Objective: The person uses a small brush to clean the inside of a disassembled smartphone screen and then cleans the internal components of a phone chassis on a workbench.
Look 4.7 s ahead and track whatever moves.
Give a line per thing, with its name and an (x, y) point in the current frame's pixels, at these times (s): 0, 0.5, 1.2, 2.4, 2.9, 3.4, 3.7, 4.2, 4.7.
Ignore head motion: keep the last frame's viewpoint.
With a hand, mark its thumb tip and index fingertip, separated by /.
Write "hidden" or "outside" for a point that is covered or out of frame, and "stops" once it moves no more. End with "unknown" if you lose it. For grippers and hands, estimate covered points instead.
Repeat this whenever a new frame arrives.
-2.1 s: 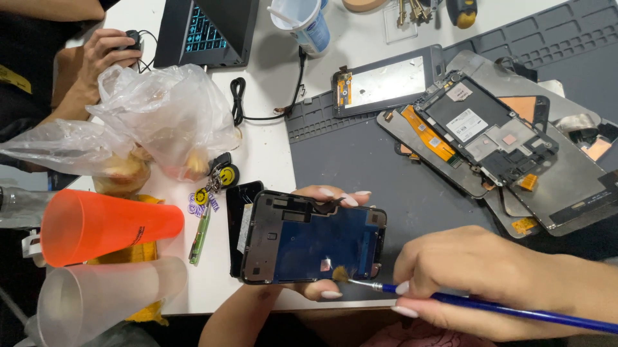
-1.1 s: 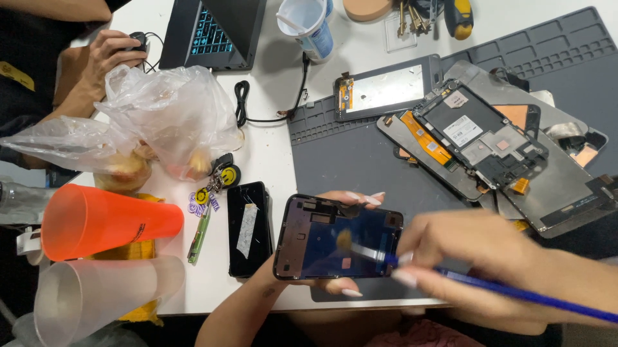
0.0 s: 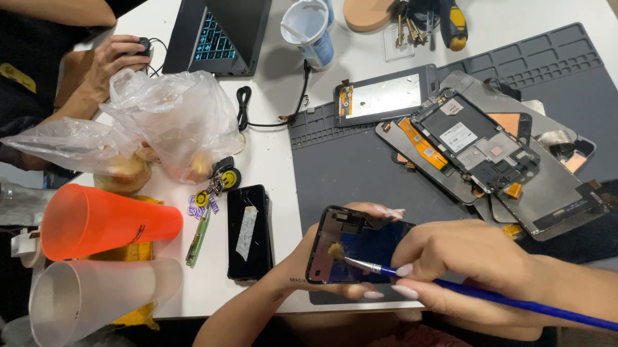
blue-handled brush: (473, 292) (475, 260) (465, 303) (454, 295) (417, 327) (418, 316) (426, 306) (453, 299) (492, 248)
black phone screen with blue backing: (361, 248) (366, 252) (360, 246) (341, 244) (316, 222) (297, 220) (301, 216) (310, 225) (318, 233)
left hand: (366, 293)/(381, 215) (375, 300)/(387, 221) (373, 294)/(382, 213) (315, 275)/(375, 202) (296, 242)/(350, 189) (271, 233)/(345, 192) (274, 226)/(347, 202) (284, 232)/(358, 217) (294, 232)/(365, 222)
right hand: (407, 288)/(423, 285) (425, 253)/(432, 251) (409, 296)/(421, 292) (383, 290)/(398, 281) (379, 331)/(398, 325) (384, 313)/(411, 308) (391, 305)/(421, 302) (398, 296)/(430, 289) (422, 240)/(446, 239)

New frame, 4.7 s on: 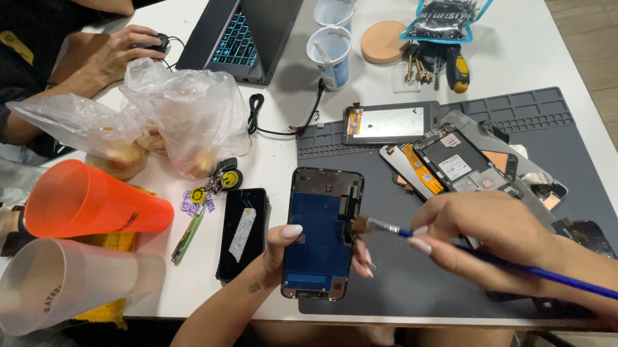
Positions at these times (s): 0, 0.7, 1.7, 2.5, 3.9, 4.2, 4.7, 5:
blue-handled brush: (483, 255) (499, 235) (477, 272) (480, 268) (486, 258) (474, 285) (452, 271) (445, 268)
black phone screen with blue backing: (322, 233) (328, 239) (335, 244) (334, 243) (347, 246) (340, 238) (334, 233) (334, 230)
left hand: (300, 228)/(364, 228) (309, 241)/(373, 235) (325, 244)/(375, 233) (325, 244)/(368, 235) (343, 250)/(383, 239) (333, 236)/(375, 228) (326, 229)/(370, 234) (327, 229)/(370, 213)
right hand: (423, 244)/(442, 246) (442, 212)/(452, 215) (418, 245)/(441, 248) (416, 253)/(439, 251) (430, 244)/(423, 246) (409, 257)/(445, 260) (404, 246)/(423, 247) (398, 252)/(410, 246)

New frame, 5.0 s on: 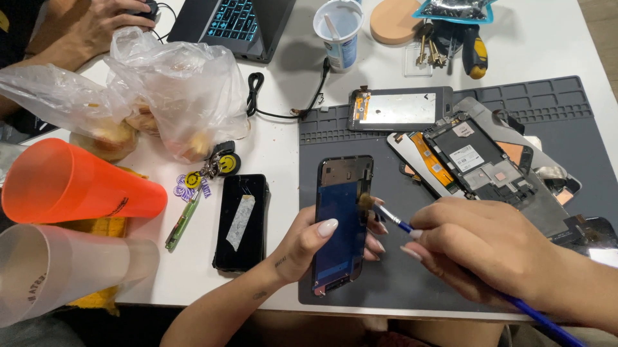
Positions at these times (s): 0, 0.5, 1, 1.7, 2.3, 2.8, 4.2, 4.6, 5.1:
blue-handled brush: (466, 270) (462, 289) (470, 311) (486, 222) (504, 159) (489, 158) (461, 223) (475, 234) (499, 221)
black phone screen with blue backing: (342, 224) (342, 221) (351, 226) (352, 205) (357, 205) (358, 203) (347, 199) (350, 202) (353, 208)
left hand: (337, 224)/(379, 205) (335, 222)/(378, 203) (343, 228)/(386, 208) (367, 223)/(325, 172) (275, 167)/(324, 170) (325, 186)/(385, 213) (324, 190)/(374, 206) (329, 194)/(378, 210) (331, 196)/(381, 216)
right hand: (415, 251)/(428, 245) (401, 275)/(403, 266) (392, 305)/(398, 295) (411, 211)/(404, 184) (413, 171)/(403, 176) (405, 166)/(394, 171) (412, 211)/(430, 214) (413, 229)/(430, 229) (432, 205)/(445, 211)

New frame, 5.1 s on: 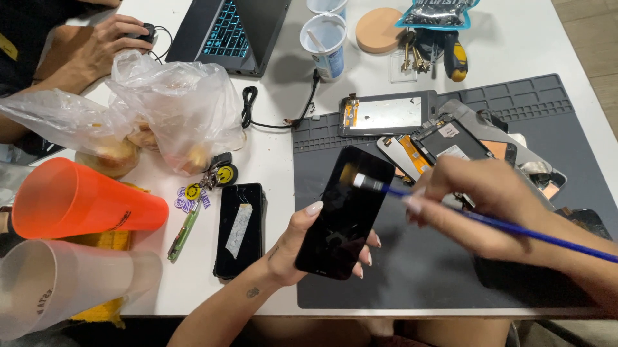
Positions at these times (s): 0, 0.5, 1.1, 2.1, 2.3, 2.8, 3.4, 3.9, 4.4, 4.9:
blue-handled brush: (478, 218) (485, 214) (444, 249) (476, 304) (481, 296) (496, 271) (482, 254) (483, 254) (478, 251) (478, 251)
black phone screen with blue backing: (345, 213) (349, 216) (341, 208) (323, 194) (315, 196) (269, 206) (217, 249) (195, 228) (204, 233) (235, 237)
left hand: (322, 202)/(373, 219) (329, 207)/(377, 225) (319, 198)/(368, 217) (306, 193)/(355, 208) (318, 205)/(330, 184) (287, 233)/(246, 179) (201, 230)/(199, 256) (173, 211)/(194, 211) (182, 216)/(206, 207) (214, 226)/(221, 201)
right hand: (415, 206)/(428, 212) (418, 195)/(436, 205) (390, 240)/(411, 242) (408, 302)/(432, 302) (404, 290)/(438, 282) (427, 269)/(440, 273) (440, 259)/(447, 261) (444, 259)/(451, 260) (446, 258)/(448, 260) (446, 256)/(447, 255)

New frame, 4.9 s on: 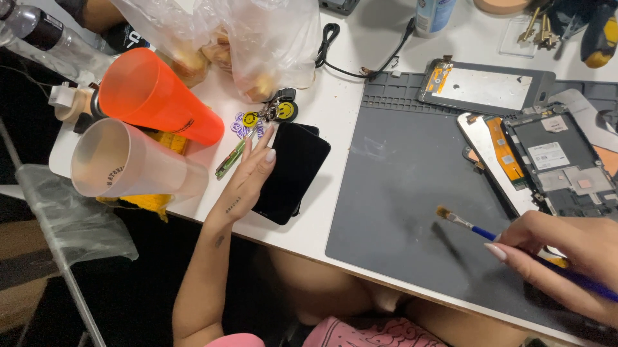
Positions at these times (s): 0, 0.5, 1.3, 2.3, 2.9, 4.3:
blue-handled brush: (543, 262) (544, 262) (552, 266) outside outside outside
black phone screen with blue backing: (288, 173) (280, 206) (286, 170) stops
black phone chassis with white label: (560, 166) (560, 166) (560, 166) (560, 166) (560, 166) (415, 164)
left hand: (271, 156)/(280, 135) (263, 189)/(278, 196) (277, 144)/(263, 176) (421, 204)/(430, 203) (476, 142)/(490, 130) (423, 200)/(378, 169)
right hand: (502, 256)/(501, 255) (500, 257)/(501, 255) (501, 256)/(496, 255) outside outside outside

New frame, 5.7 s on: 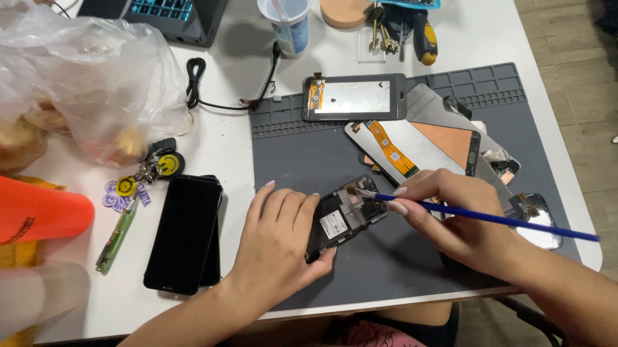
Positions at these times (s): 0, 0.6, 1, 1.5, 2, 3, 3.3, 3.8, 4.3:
blue-handled brush: (470, 214) (458, 185) (461, 188) (467, 183) (479, 187) (455, 202) (441, 202) (445, 206) (452, 204)
black phone chassis with white label: (338, 220) (338, 231) stops
left hand: (332, 248)/(315, 198) (335, 269)/(319, 209) (332, 267)/(320, 212) stops
right hand: (401, 210)/(404, 203) (405, 201)/(402, 192) (395, 199)/(395, 195) (404, 191)/(406, 189) (406, 192)/(414, 195) (392, 206)/(395, 204) (385, 206)/(383, 199) (381, 218)/(384, 217) (388, 215)/(401, 219)

